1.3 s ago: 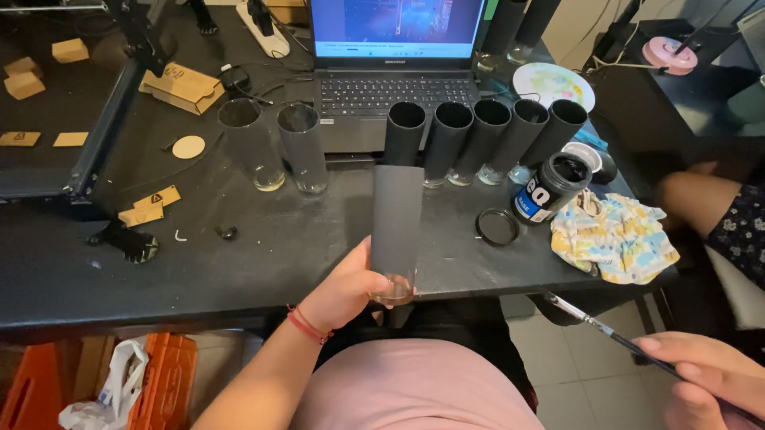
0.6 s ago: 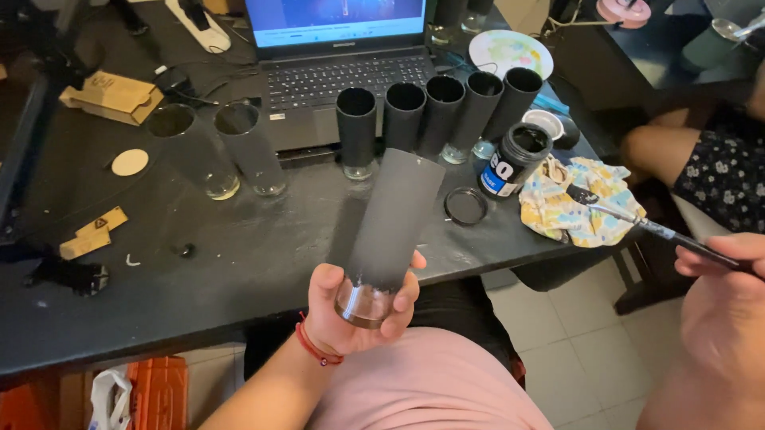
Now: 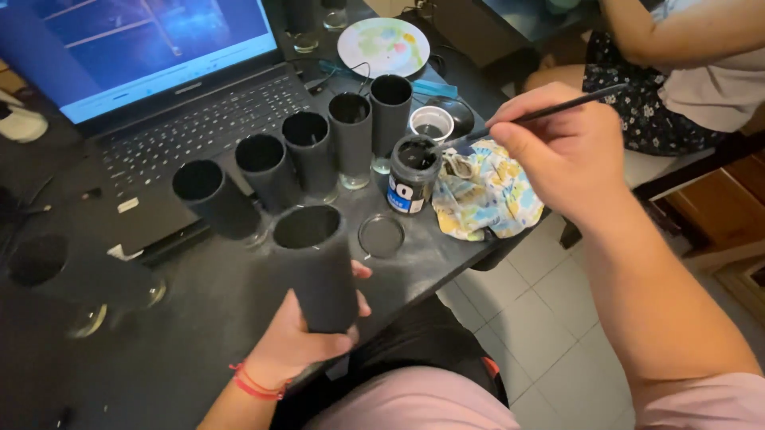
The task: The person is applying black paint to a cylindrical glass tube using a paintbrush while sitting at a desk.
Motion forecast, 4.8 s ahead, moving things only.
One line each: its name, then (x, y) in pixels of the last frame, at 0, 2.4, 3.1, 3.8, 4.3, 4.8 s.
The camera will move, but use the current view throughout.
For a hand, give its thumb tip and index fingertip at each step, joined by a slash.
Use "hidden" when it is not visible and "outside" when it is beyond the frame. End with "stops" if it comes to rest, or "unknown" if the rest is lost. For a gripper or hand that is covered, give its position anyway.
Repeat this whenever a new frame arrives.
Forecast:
tall black-painted glass: (318, 270) (334, 256) (344, 253) (335, 253) (338, 258) (346, 259)
black-handled paintbrush: (526, 117) (544, 150) (446, 262) (504, 282) (514, 283) (458, 288)
left hand: (356, 341)/(359, 274) (344, 306)/(366, 287) (333, 321)/(355, 292) (319, 321)/(349, 304) (314, 329)/(351, 301) (319, 332)/(358, 299)
right hand: (493, 125)/(496, 125) (604, 112)/(594, 127) (444, 279)/(464, 254) (498, 297)/(474, 248) (505, 273)/(489, 258) (464, 317)/(453, 287)

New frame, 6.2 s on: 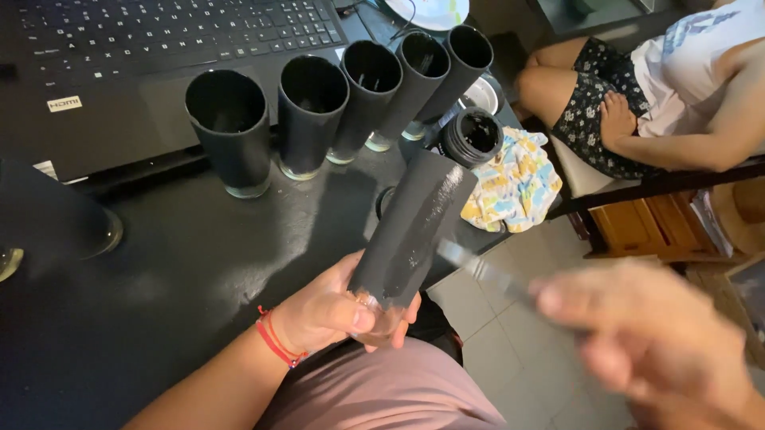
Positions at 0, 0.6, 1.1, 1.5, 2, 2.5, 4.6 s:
tall black-painted glass: (410, 244) (409, 238) (411, 240) (413, 243) (417, 248) (414, 246) (410, 220)
black-handled paintbrush: (580, 327) (646, 267) (545, 367) (595, 311) (637, 245) (633, 263) (659, 142)
left hand: (371, 324)/(410, 312) (367, 322)/(407, 309) (375, 318)/(408, 281) (376, 325)/(408, 303) (381, 328)/(412, 308) (374, 328)/(412, 312) (397, 302)/(382, 231)
right hand: (602, 336)/(556, 291) (650, 279)/(600, 240) (571, 382)/(526, 329) (626, 313)/(575, 267) (649, 262)/(618, 215) (651, 267)/(638, 266) (716, 143)/(713, 142)

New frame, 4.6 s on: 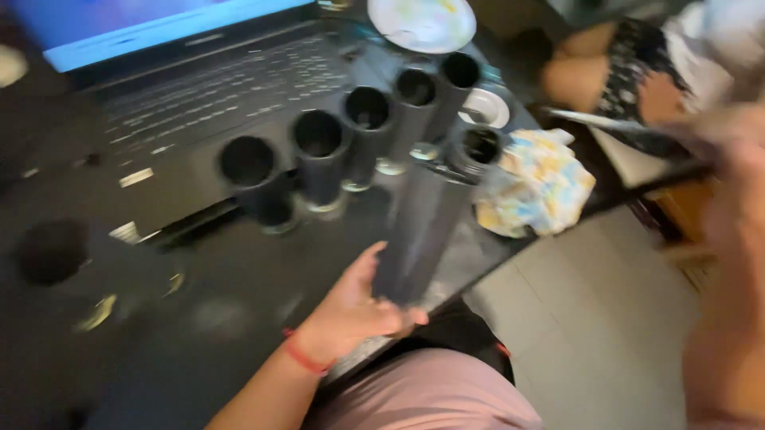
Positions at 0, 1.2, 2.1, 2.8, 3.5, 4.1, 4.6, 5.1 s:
tall black-painted glass: (422, 239) (402, 231) (406, 228) (411, 233) (413, 239) (413, 231) (415, 224) (419, 223)
black-handled paintbrush: (663, 133) (510, 123) (585, 221) (610, 279) (602, 302) (560, 321) (528, 342) (503, 340)
left hand: (415, 318)/(400, 251) (384, 310)/(407, 252) (395, 317)/(396, 307) (403, 318)/(417, 266) (392, 323)/(421, 277) (395, 320)/(416, 273) (405, 312)/(414, 248) (412, 303)/(395, 233)
right hand: (724, 126)/(723, 125) (485, 133)/(509, 147) (611, 239)/(623, 219) (588, 280)/(579, 253) (608, 317)/(566, 269) (578, 337)/(540, 297) (557, 349)/(526, 315) (532, 352)/(503, 319)

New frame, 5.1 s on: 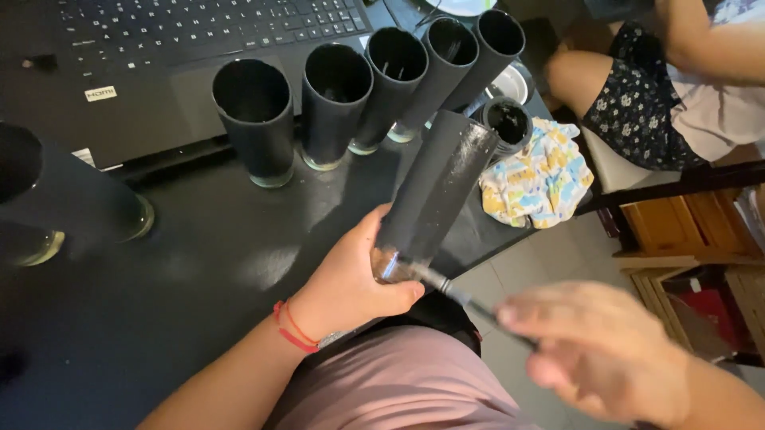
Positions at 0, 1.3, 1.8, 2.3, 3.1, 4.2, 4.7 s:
tall black-painted glass: (434, 201) (437, 225) (439, 226) (442, 230) (443, 230) (424, 217) (414, 213)
black-handled paintbrush: (520, 336) (612, 311) (702, 255) (695, 302) (645, 313) (691, 133) (559, 107)
left hand: (418, 285)/(403, 208) (403, 315)/(429, 281) (394, 319)/(428, 297) (402, 320)/(425, 283) (408, 316)/(435, 266) (412, 302)/(423, 237) (403, 291)/(417, 230)
right hand: (550, 351)/(523, 314) (650, 352)/(617, 290) (721, 316)/(725, 289) (727, 327)/outside outside/(747, 355) (696, 108)/(672, 121) (530, 104)/(542, 121)

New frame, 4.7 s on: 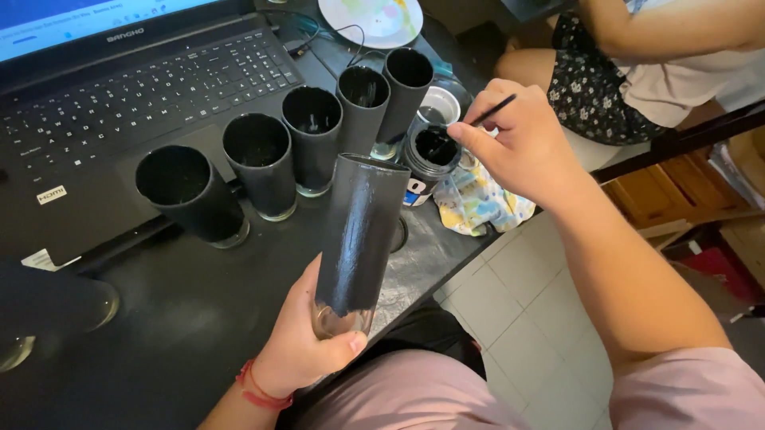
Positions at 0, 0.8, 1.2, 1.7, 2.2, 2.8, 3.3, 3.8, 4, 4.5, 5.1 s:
tall black-painted glass: (360, 247) (369, 244) (362, 240) (358, 244) (370, 250) (373, 259) (374, 262) (379, 268) (379, 271) stops
black-handled paintbrush: (476, 123) (604, 100) (578, 219) (486, 269) (534, 272) (553, 327) (593, 317) (601, 310) (621, 323) (617, 322) (640, 284)
left hand: (360, 325)/(367, 262) (350, 325)/(377, 283) (332, 322)/(390, 293) (322, 331)/(386, 290) (324, 346)/(393, 301) (328, 357)/(394, 312) (321, 355)/(392, 313) (316, 356)/(393, 319) (316, 365)/(392, 323) (323, 371)/(383, 338) (328, 368)/(383, 338)
right hand: (449, 125)/(465, 138) (635, 70)/(631, 84) (651, 226)/(644, 205) (501, 297)/(507, 279) (580, 293)/(588, 276) (579, 331)/(587, 321) (605, 348)/(597, 306) (620, 344)/(646, 326) (668, 363)/(648, 324) (665, 342)/(644, 306) (674, 316)/(678, 303)

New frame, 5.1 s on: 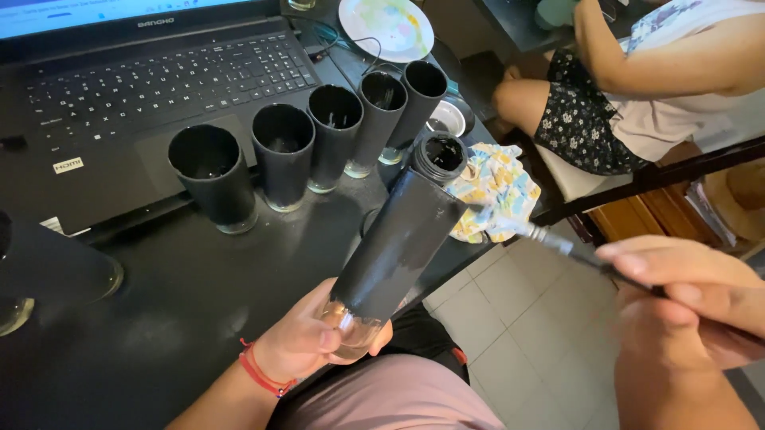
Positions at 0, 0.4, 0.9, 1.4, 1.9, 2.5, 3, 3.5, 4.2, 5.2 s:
tall black-painted glass: (391, 260) (386, 257) (387, 248) (386, 239) (390, 240) (389, 235) (386, 237) (386, 237) (382, 237) (366, 245)
black-handled paintbrush: (628, 278) (559, 292) (504, 340) (504, 350) (482, 357) (508, 316) (477, 374) (480, 361) (534, 347) (474, 130)
left hand: (339, 341)/(387, 323) (342, 338)/(373, 326) (339, 329)/(373, 323) (341, 316)/(330, 321) (352, 324)/(363, 315) (350, 322)/(384, 283) (353, 321)/(364, 297) (357, 320)/(378, 284) (334, 322)/(383, 298) (371, 355)/(374, 302)
right hand: (657, 305)/(660, 297) (601, 356)/(584, 326) (537, 359)/(519, 365) (575, 365)/(524, 358) (537, 361)/(505, 347) (544, 345)/(557, 334) (527, 374)/(495, 347) (510, 369)/(489, 338) (585, 369)/(555, 351) (450, 140)/(468, 136)

